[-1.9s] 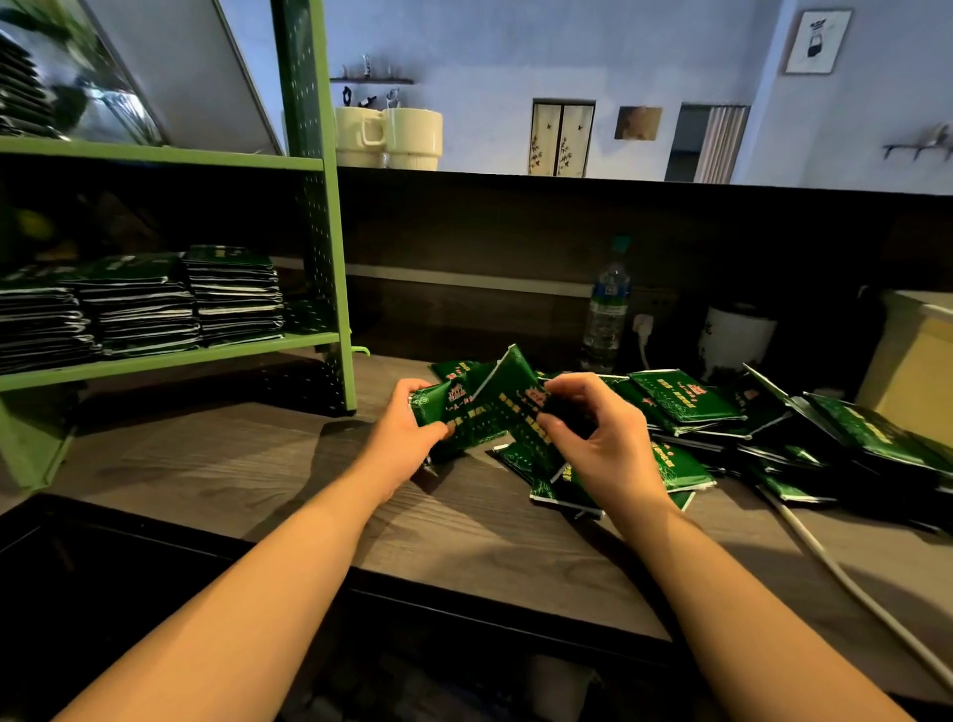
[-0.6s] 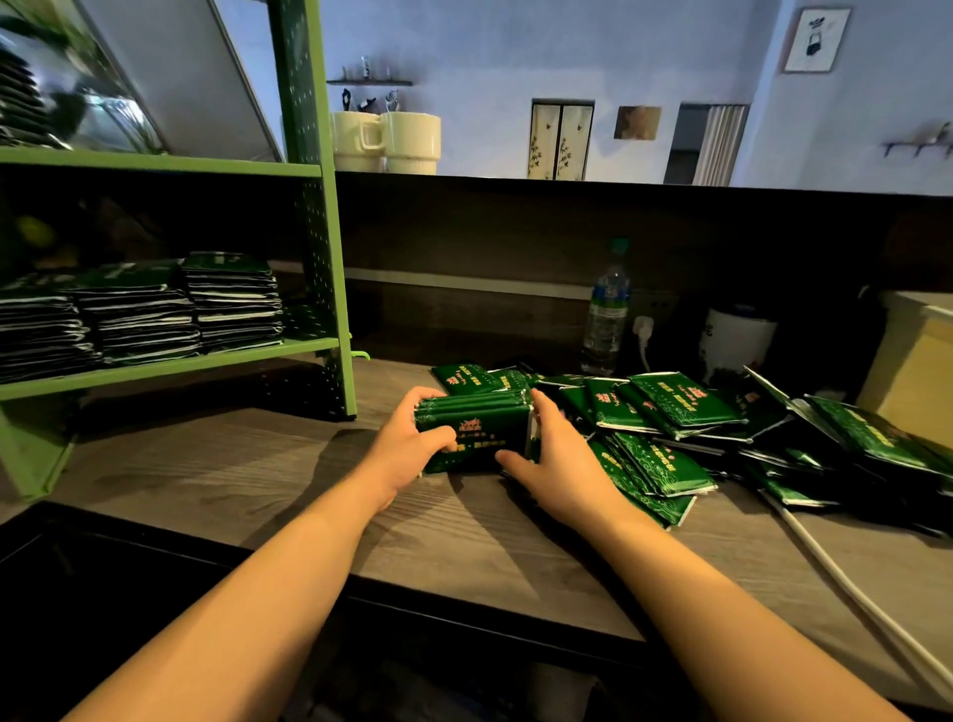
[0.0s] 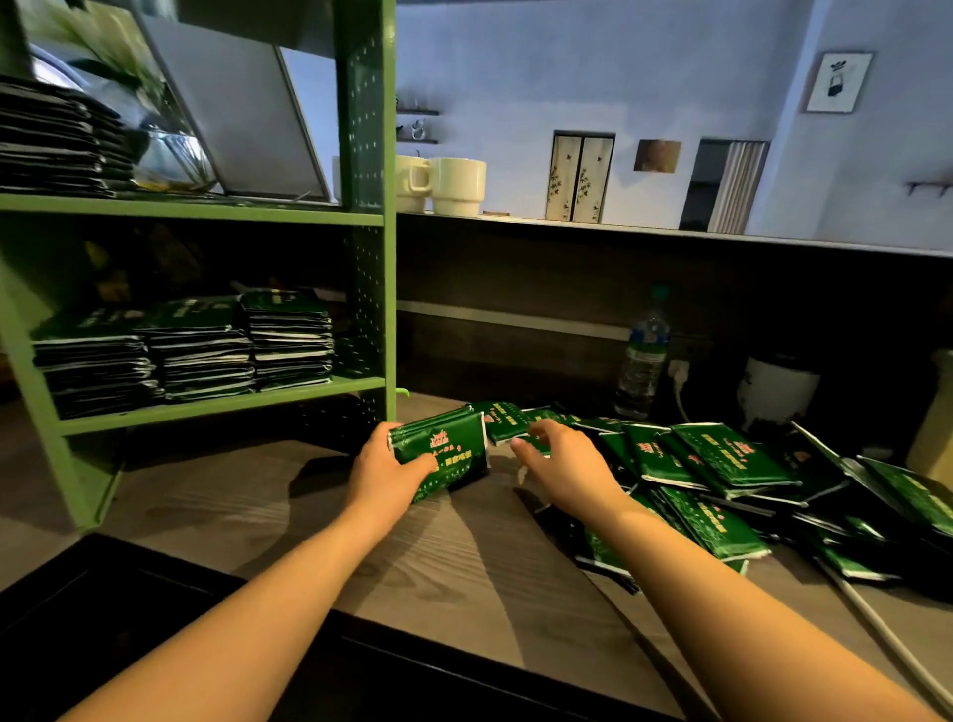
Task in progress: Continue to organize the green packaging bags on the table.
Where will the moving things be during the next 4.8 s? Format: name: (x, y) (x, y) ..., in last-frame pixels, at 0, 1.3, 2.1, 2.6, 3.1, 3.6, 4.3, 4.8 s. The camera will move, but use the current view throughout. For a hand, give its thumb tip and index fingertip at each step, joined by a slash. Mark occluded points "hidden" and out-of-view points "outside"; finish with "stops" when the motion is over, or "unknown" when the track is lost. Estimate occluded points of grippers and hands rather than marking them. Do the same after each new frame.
stack of green packaging bags: (442, 450) (431, 454) (441, 459) (454, 473) (437, 454) (429, 451) (446, 446) (470, 477)
green packaging bag: (506, 421) (515, 468) (553, 407) hidden hidden hidden hidden hidden
green packaging bag: hidden hidden (552, 476) (552, 476) (537, 466) (508, 467) (477, 486) hidden
left hand: (431, 461)/(416, 441) (414, 455)/(399, 434) (421, 465)/(411, 435) (445, 489)/(434, 447) (425, 461)/(395, 429) (416, 456)/(381, 428) (453, 471)/(421, 437) (457, 498)/(439, 450)
right hand: (511, 438)/(530, 422) (515, 487)/(529, 461) (583, 419)/(583, 428) (480, 480)/(507, 426) (517, 465)/(556, 434) (527, 467)/(526, 456) (497, 471)/(516, 448) (493, 472)/(504, 436)

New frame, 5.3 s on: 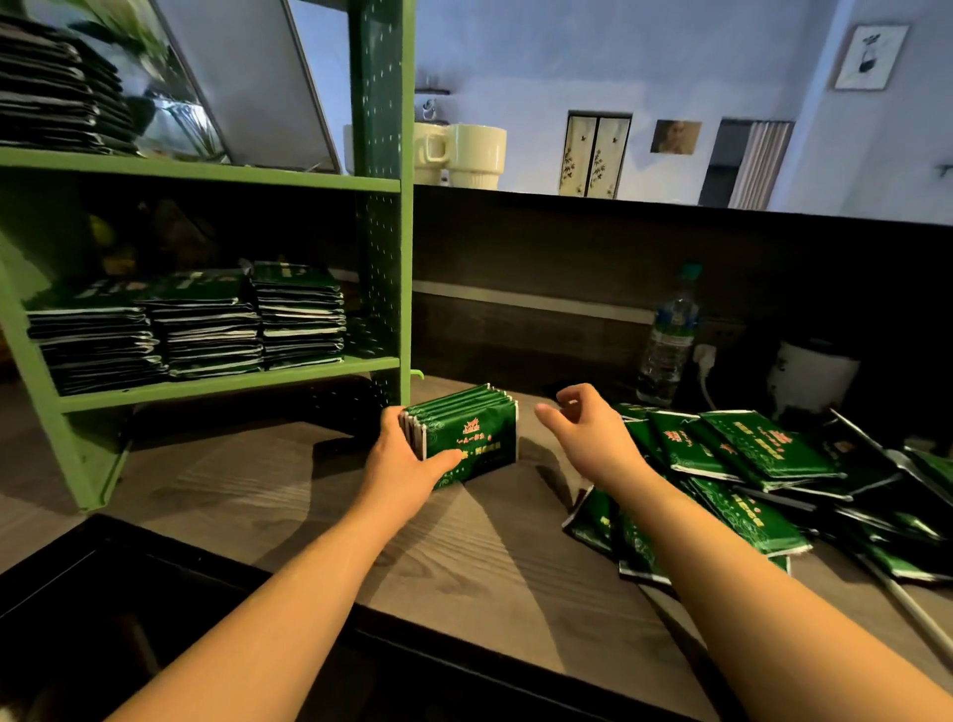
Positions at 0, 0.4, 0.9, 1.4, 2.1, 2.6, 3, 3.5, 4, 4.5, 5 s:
stack of green packaging bags: (465, 433) (463, 435) (449, 427) (449, 430) (478, 448) (491, 458) (450, 447) (470, 456) (449, 415) (361, 295) (272, 124)
green packaging bag: (579, 408) (576, 404) (529, 425) (549, 440) hidden hidden hidden hidden hidden hidden hidden
left hand: (459, 449)/(416, 410) (458, 447)/(421, 413) (442, 439)/(397, 409) (440, 443)/(398, 411) (479, 467)/(449, 421) (481, 484)/(456, 428) (453, 427)/(456, 403) (481, 446)/(474, 402) (437, 370)/(440, 373) (318, 253)/(337, 240) (38, 83)/(19, 36)
right hand: (537, 402)/(557, 392) (557, 411)/(591, 393) (545, 419)/(554, 423) (557, 461)/(570, 433) (523, 465)/(539, 409) (519, 473)/(528, 409) (471, 495)/(480, 442) (468, 498)/(481, 422) (450, 429)/(466, 396) (328, 306)/(357, 263) (195, 76)/(265, 92)

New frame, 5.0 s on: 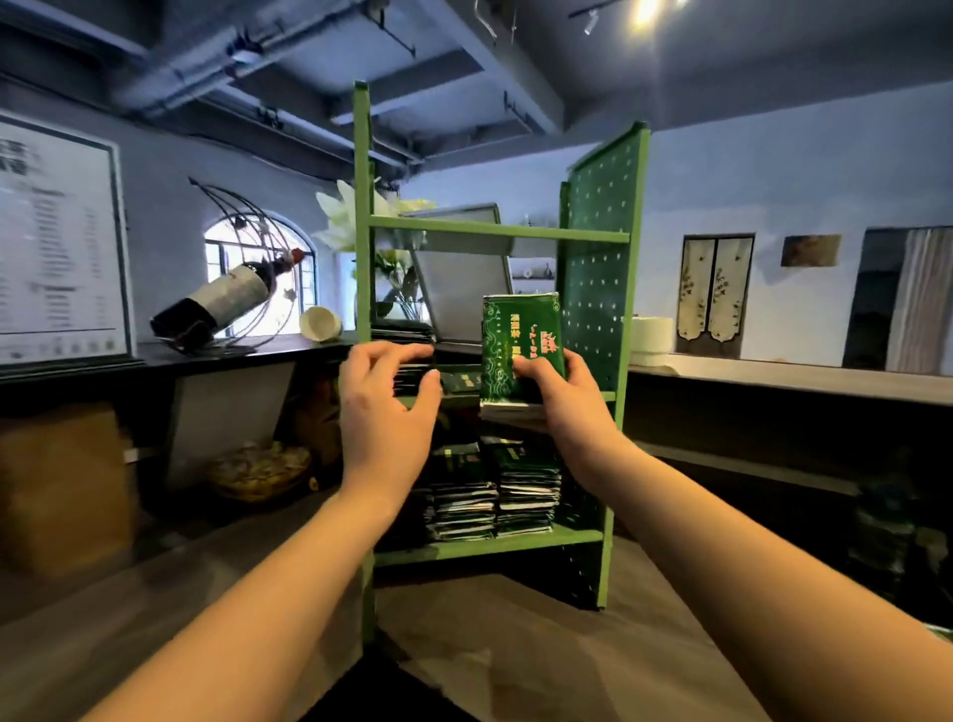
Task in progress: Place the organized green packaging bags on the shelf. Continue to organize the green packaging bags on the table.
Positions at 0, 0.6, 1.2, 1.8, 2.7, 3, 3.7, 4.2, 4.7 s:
stack of green packaging bags: (521, 354) (473, 356) (469, 362) (461, 360) (461, 360) hidden hidden hidden hidden
second stack of green packaging bags: hidden hidden hidden hidden hidden (855, 614) (797, 634) (783, 612) (775, 571)
small bunch of green packaging bags: hidden hidden hidden hidden (952, 669) (952, 669) (896, 669) (930, 651) outside
left hand: (433, 373)/(427, 348) (410, 354)/(391, 316) (412, 359)/(392, 319) (547, 471)/(510, 431) (876, 619)/(859, 628) (881, 617)/(842, 604) (787, 631)/(755, 634) (779, 637)/(758, 628) (747, 556)/(744, 548)
right hand: (513, 359)/(535, 348) (469, 327)/(483, 348) (471, 314)/(495, 343) (579, 424)/(583, 399) outside outside (913, 702)/(923, 625) (934, 658)/(940, 644) outside

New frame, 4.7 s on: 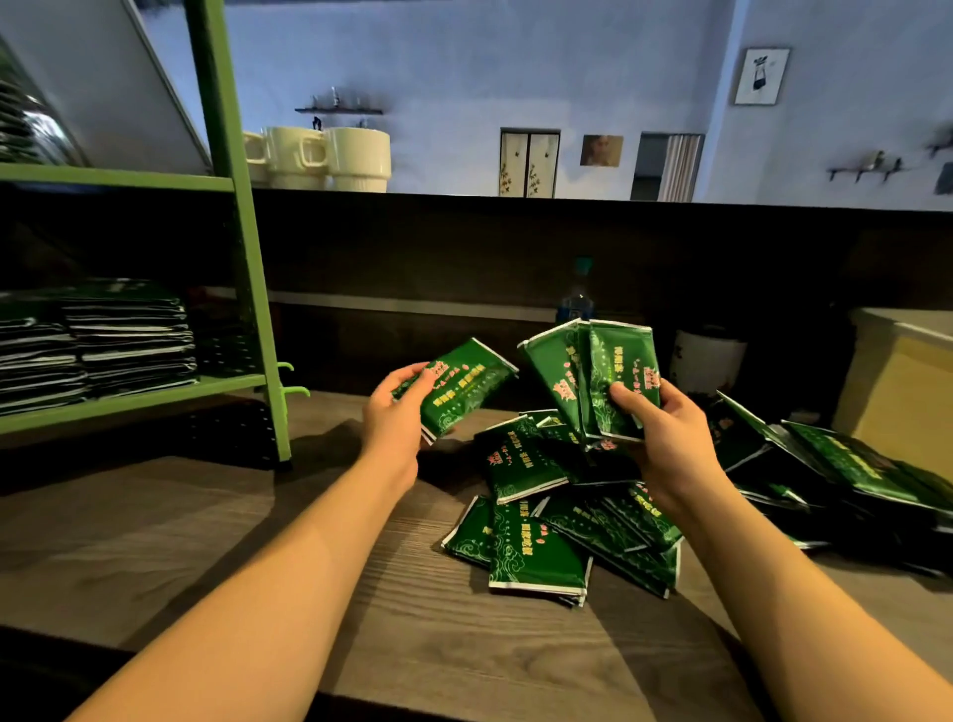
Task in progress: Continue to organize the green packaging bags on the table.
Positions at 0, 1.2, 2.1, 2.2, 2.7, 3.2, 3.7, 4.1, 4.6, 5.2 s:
second stack of green packaging bags: (462, 386) (491, 431) (528, 425) (505, 408) (457, 420) (458, 421) (451, 403) (458, 406) (515, 419) (529, 451)
small bunch of green packaging bags: (596, 378) (593, 414) hidden hidden hidden hidden hidden hidden hidden hidden
green packaging bag: (521, 459) (521, 459) (521, 459) (521, 459) (521, 459) (495, 469) (524, 434) (533, 404) (522, 433) hidden
left hand: (436, 376)/(434, 370) (484, 437)/(488, 420) (514, 435)/(517, 421) (484, 418)/(482, 412) (446, 425)/(440, 414) (447, 421)/(447, 412) (429, 400)/(425, 403) (448, 403)/(452, 388) (501, 427)/(503, 405) (505, 471)/(509, 430)
right hand: (611, 389)/(612, 376) (606, 399)/(607, 401) (557, 414)/(583, 380) (553, 415)/(576, 383) (501, 498)/(513, 445) (504, 497)/(501, 467) (536, 429)/(532, 435) (581, 392)/(564, 401) (557, 394)/(571, 379) (543, 446)/(551, 395)

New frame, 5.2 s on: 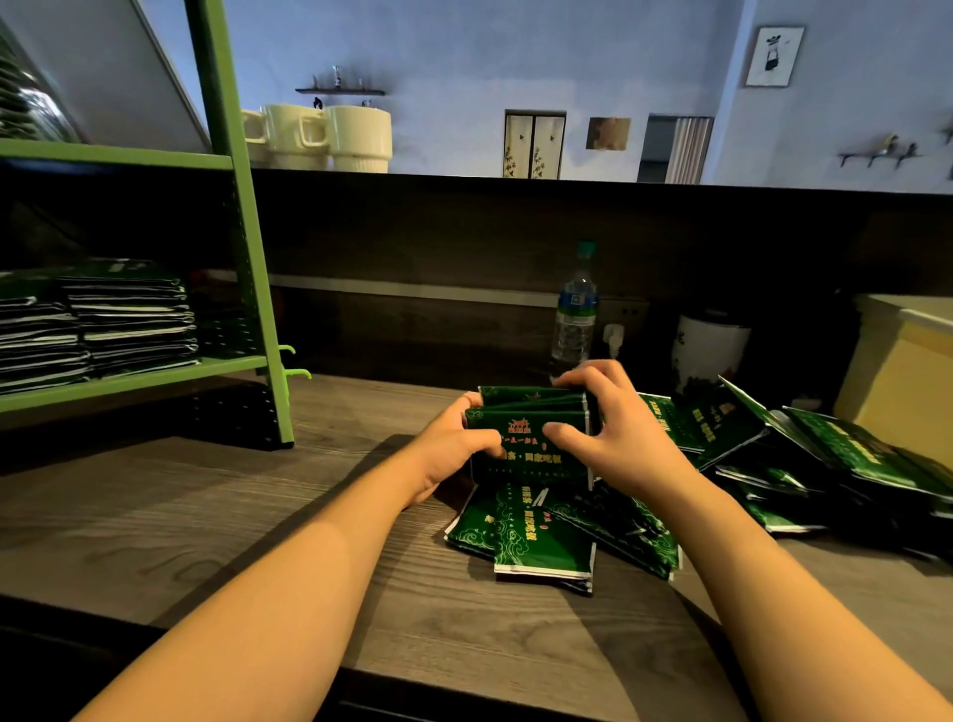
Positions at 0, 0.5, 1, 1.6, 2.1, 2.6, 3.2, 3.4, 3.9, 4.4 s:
second stack of green packaging bags: (529, 435) (527, 446) (470, 442) (444, 424) (442, 439) (454, 443) (444, 433) (439, 432) (429, 429) (412, 443)
green packaging bag: hidden hidden (601, 431) (562, 435) (532, 403) hidden hidden hidden hidden hidden
green packaging bag: hidden hidden hidden hidden hidden hidden (543, 435) (539, 436) (538, 385) (477, 432)
left hand: (505, 454)/(509, 414) (502, 462)/(507, 420) (450, 446)/(453, 406) (424, 429)/(412, 412) (413, 430)/(422, 418) (442, 448)/(436, 411) (423, 437)/(414, 411) (420, 436)/(411, 412) (404, 425)/(398, 413) (425, 399)/(425, 413)
right hand: (543, 430)/(551, 379) (536, 442)/(540, 397) (482, 451)/(489, 398) (555, 437)/(602, 407) (566, 402)/(565, 372) (488, 452)/(501, 385) (528, 459)/(565, 416) (526, 463)/(560, 425) (557, 385)/(548, 388) (501, 454)/(493, 398)

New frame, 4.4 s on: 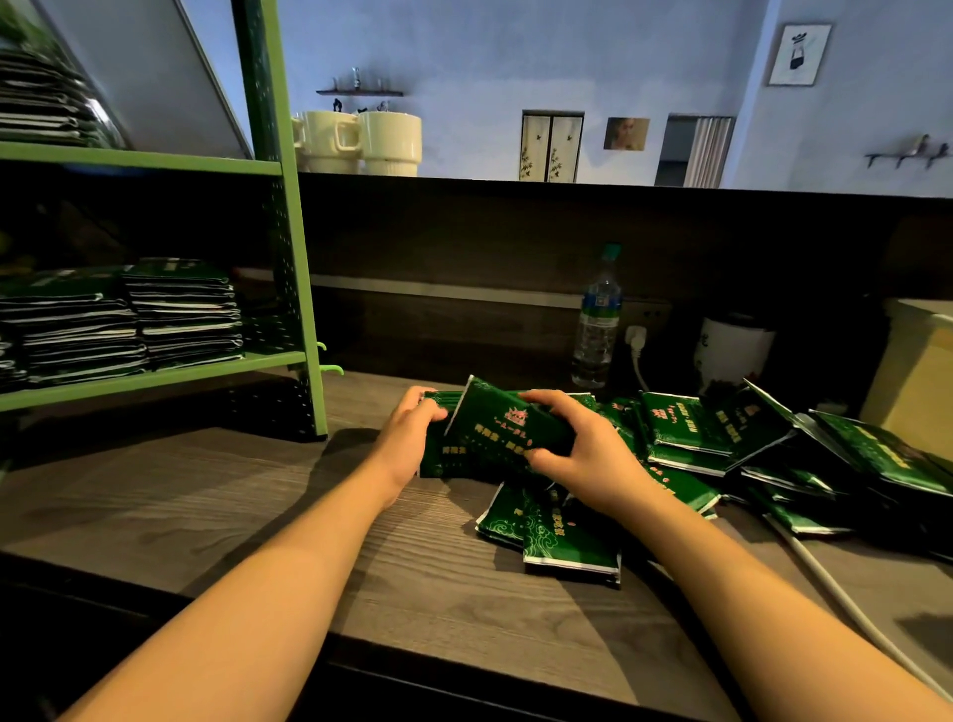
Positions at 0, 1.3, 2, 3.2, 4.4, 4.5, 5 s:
second stack of green packaging bags: (442, 438) (476, 428) (474, 430) (461, 436) (488, 431) (488, 431) (471, 425)
green packaging bag: hidden (610, 456) (579, 430) (529, 413) (492, 448) (492, 446) hidden
green packaging bag: (570, 533) (570, 533) (570, 533) (570, 533) (570, 533) (569, 532) (542, 502)
left hand: (456, 396)/(455, 409) (457, 445)/(450, 409) (455, 429)/(449, 411) (486, 443)/(461, 412) (473, 459)/(458, 413) (477, 452)/(459, 412) (463, 439)/(438, 406)
right hand: (529, 450)/(521, 396) (575, 468)/(618, 445) (586, 429)/(593, 413) (536, 415)/(546, 393) (540, 506)/(548, 454) (543, 518)/(546, 464) (542, 472)/(539, 435)

